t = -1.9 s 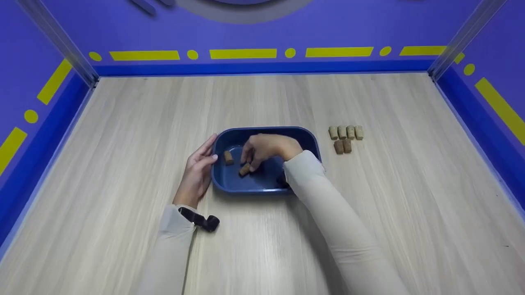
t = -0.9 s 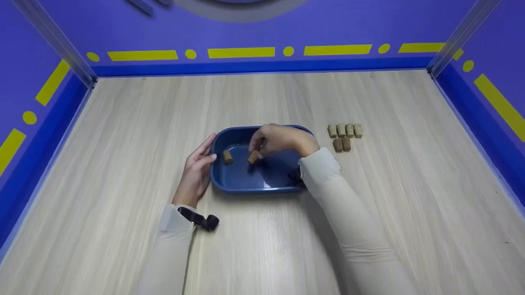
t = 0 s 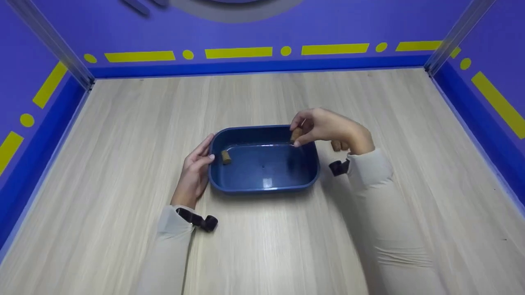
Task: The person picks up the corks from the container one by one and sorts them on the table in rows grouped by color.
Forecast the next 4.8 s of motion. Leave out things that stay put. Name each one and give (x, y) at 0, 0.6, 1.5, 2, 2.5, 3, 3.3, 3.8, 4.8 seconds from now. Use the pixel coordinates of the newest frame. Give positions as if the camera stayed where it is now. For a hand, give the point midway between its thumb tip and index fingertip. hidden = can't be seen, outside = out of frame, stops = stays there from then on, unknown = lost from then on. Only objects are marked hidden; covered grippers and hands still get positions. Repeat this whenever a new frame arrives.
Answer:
dark brown cork: (296, 135) (332, 130) (354, 137) (353, 142) stops
right hand: (297, 142) (331, 135) (356, 141) (357, 144) (356, 146) (355, 146) (355, 146) (354, 138) (315, 125)

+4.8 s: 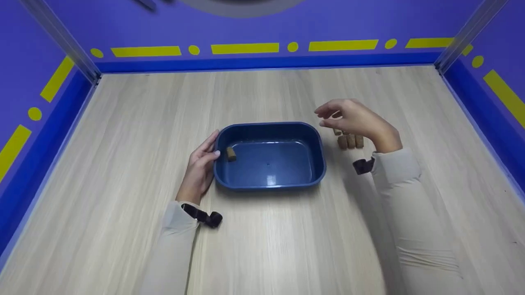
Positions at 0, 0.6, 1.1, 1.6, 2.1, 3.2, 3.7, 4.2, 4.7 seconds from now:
dark brown cork: (231, 153) (231, 153) (231, 153) (231, 153) (230, 155) (258, 140) (287, 130) (319, 128) (346, 129)
right hand: (321, 122) (279, 134) (250, 147) (234, 160) (235, 160) (262, 145) (291, 135) (323, 131) (349, 131)

